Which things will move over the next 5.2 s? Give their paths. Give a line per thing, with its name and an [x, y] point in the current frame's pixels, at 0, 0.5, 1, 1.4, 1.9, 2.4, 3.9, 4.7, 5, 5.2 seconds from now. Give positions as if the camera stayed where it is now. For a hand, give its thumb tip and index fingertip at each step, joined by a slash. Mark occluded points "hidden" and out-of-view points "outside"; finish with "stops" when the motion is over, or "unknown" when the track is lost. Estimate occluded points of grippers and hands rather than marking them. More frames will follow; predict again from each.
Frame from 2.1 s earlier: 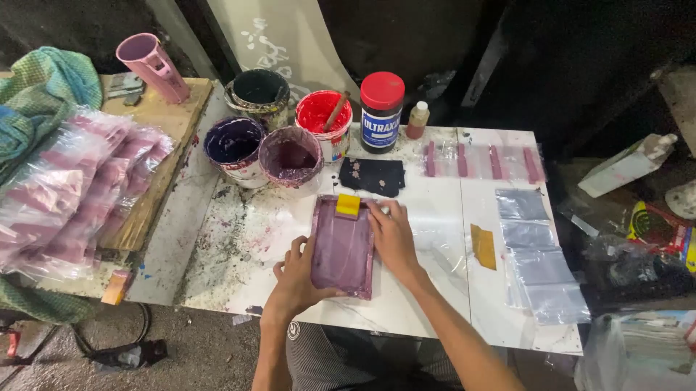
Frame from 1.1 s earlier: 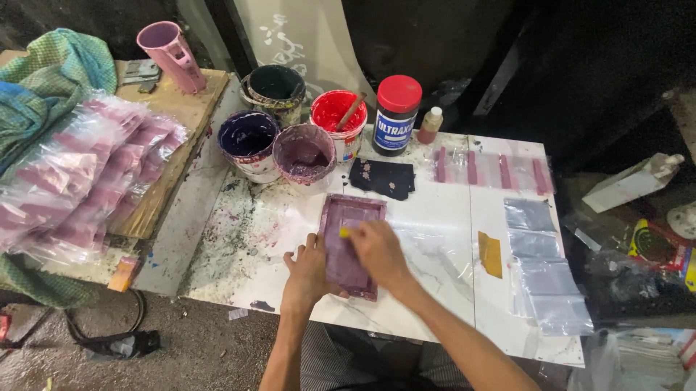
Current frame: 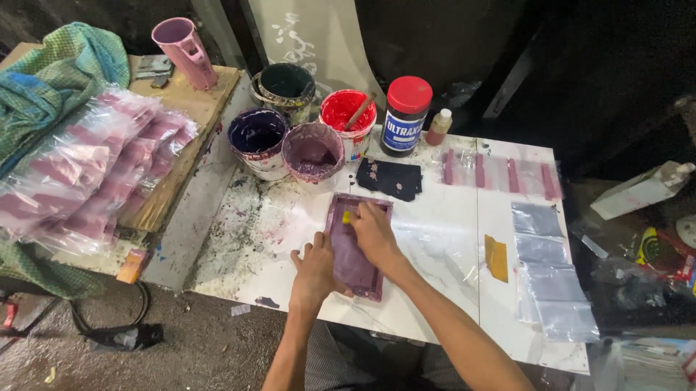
small yellow squeegee: [350, 217] [360, 222] [357, 250] [343, 273] [355, 258] [357, 232] [359, 257] [347, 269] [361, 216] [348, 256]
right hand: [352, 222]/[352, 222] [364, 226]/[363, 229] [362, 256]/[357, 254] [349, 280]/[350, 280] [358, 268]/[357, 263] [359, 242]/[360, 239] [371, 276]/[363, 262] [360, 278]/[343, 270] [368, 221]/[363, 217] [358, 265]/[353, 259]

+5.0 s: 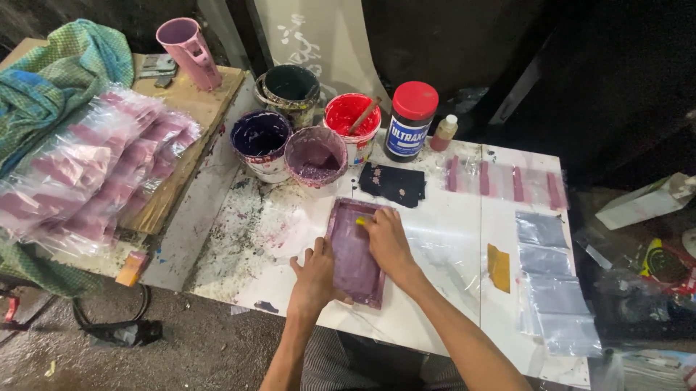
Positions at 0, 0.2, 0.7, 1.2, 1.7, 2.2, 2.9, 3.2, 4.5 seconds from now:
small yellow squeegee: [363, 222] [349, 263] [349, 280] [358, 225] [359, 217] [354, 253] [347, 264] [373, 215] [363, 214]
right hand: [370, 227]/[365, 223] [358, 271]/[354, 265] [367, 287]/[351, 284] [357, 229]/[357, 230] [363, 218]/[362, 218] [361, 261]/[357, 258] [355, 269]/[349, 266] [376, 217]/[375, 222] [368, 217]/[365, 217]

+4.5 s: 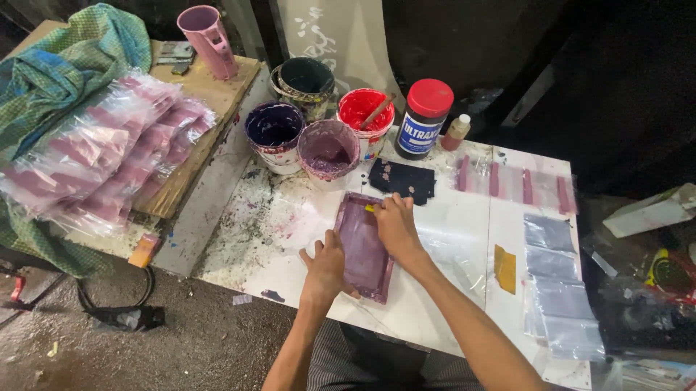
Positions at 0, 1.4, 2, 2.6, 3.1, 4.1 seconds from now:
left hand: [351, 299]/[335, 232] [353, 300]/[336, 234] [340, 242]/[339, 226] [334, 234]/[338, 223] stops
right hand: [377, 212]/[374, 211] [378, 200]/[375, 194] [404, 258]/[402, 248] stops

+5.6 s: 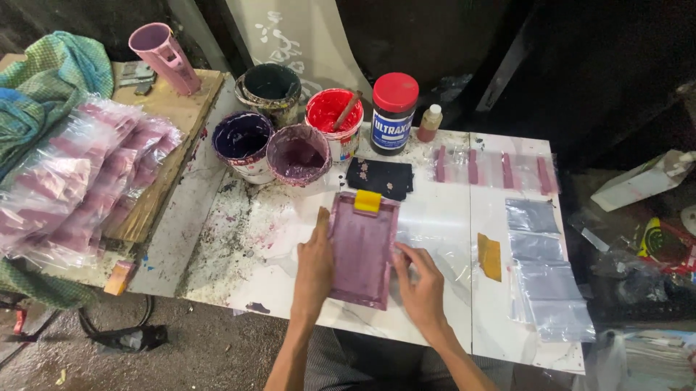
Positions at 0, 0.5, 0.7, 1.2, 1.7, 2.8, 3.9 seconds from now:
purple-stained screen printing frame: [361, 250] [435, 256] [428, 257] [387, 249] [381, 249] stops
small yellow squeegee: [368, 202] [440, 204] [435, 207] [389, 204] stops
left hand: [339, 249]/[322, 211] [388, 269]/[397, 228] [384, 263]/[394, 228] [318, 257]/[333, 235] [320, 257]/[336, 237] [330, 256]/[342, 229] [343, 253]/[353, 238]
right hand: [394, 261]/[395, 245] [464, 265]/[471, 249] [456, 266]/[466, 252] [416, 257]/[423, 244] [409, 254]/[417, 242] [409, 254]/[417, 244] [408, 260]/[415, 250]

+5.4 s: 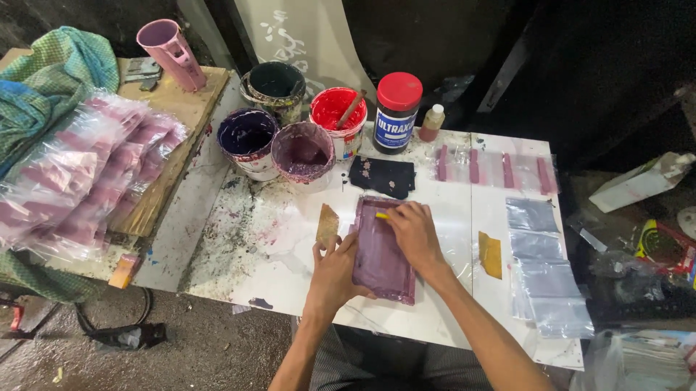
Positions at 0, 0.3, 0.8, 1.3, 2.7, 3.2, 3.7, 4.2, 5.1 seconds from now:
small yellow squeegee: [384, 216] [379, 263] [383, 214] [377, 272] [371, 243] [387, 221] [387, 220] [375, 277] [388, 218]
right hand: [387, 219]/[385, 216] [381, 286]/[383, 262] [389, 214]/[386, 215] [385, 281]/[379, 272] [376, 249]/[373, 248] [396, 224]/[388, 225] [394, 226]/[389, 225] [387, 292]/[376, 280] [393, 222]/[389, 225]

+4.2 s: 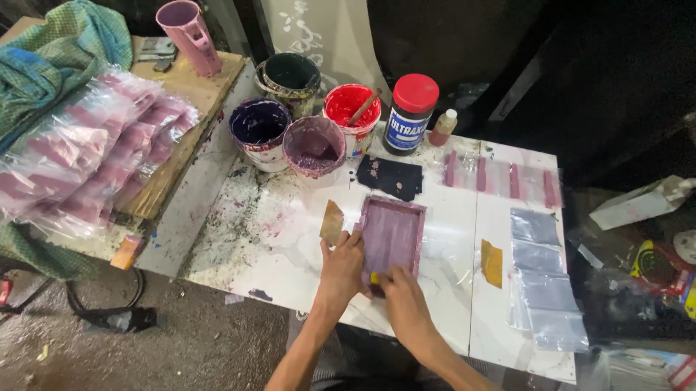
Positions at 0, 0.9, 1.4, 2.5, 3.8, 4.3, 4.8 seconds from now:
small yellow squeegee: [377, 278] [394, 220] [386, 244] [396, 242] [380, 282] [395, 248] [396, 231]
right hand: [389, 293]/[378, 280] [398, 225]/[394, 227] [400, 251]/[388, 249] [398, 245]/[393, 248] [379, 299]/[378, 288] [403, 262]/[395, 256] [398, 236]/[395, 236]

